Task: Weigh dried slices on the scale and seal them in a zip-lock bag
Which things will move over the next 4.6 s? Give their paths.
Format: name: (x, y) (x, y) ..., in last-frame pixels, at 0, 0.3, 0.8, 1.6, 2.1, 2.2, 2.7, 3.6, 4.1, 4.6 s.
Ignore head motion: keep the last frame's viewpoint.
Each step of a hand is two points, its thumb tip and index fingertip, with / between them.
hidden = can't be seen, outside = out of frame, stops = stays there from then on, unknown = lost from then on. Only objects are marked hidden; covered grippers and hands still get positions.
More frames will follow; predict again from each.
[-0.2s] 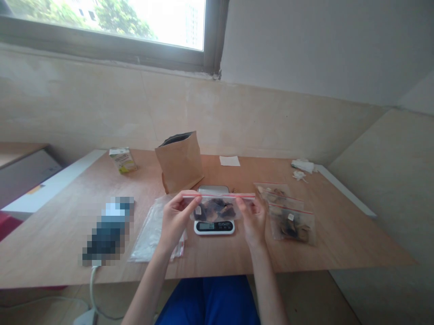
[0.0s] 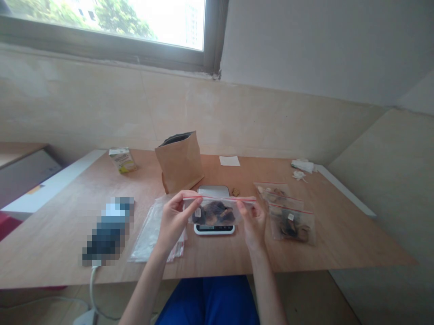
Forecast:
clear zip-lock bag of dried slices: (218, 211) (217, 210) (217, 216) (215, 218) (214, 219) (214, 219) (215, 219) (213, 218) (220, 226) (299, 240)
left hand: (202, 198)/(200, 200) (205, 199)/(202, 198) (207, 203)/(207, 203) (209, 204)/(209, 208) (209, 205)/(208, 209) (208, 204)/(206, 211) (213, 207)/(212, 207) (208, 202)/(209, 204) (186, 194)/(210, 209) (131, 214)/(100, 216)
right hand: (238, 200)/(236, 200) (231, 200)/(227, 200) (231, 202)/(228, 204) (225, 205)/(224, 205) (225, 205)/(225, 208) (224, 204)/(223, 207) (222, 204)/(221, 208) (222, 201)/(216, 200) (254, 202)/(240, 212) (318, 218)/(319, 224)

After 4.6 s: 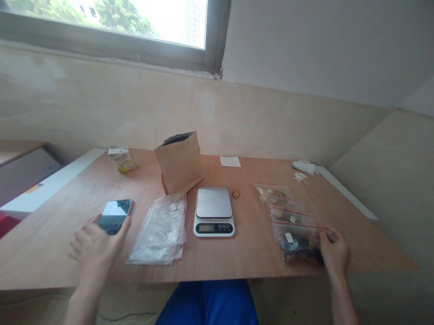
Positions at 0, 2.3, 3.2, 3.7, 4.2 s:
clear zip-lock bag of dried slices: (300, 244) (282, 212) stops
right hand: (320, 222)/(320, 227) (182, 146)/(176, 147) (178, 140)/(179, 150) (186, 142)/(182, 141) (187, 143)/(183, 147)

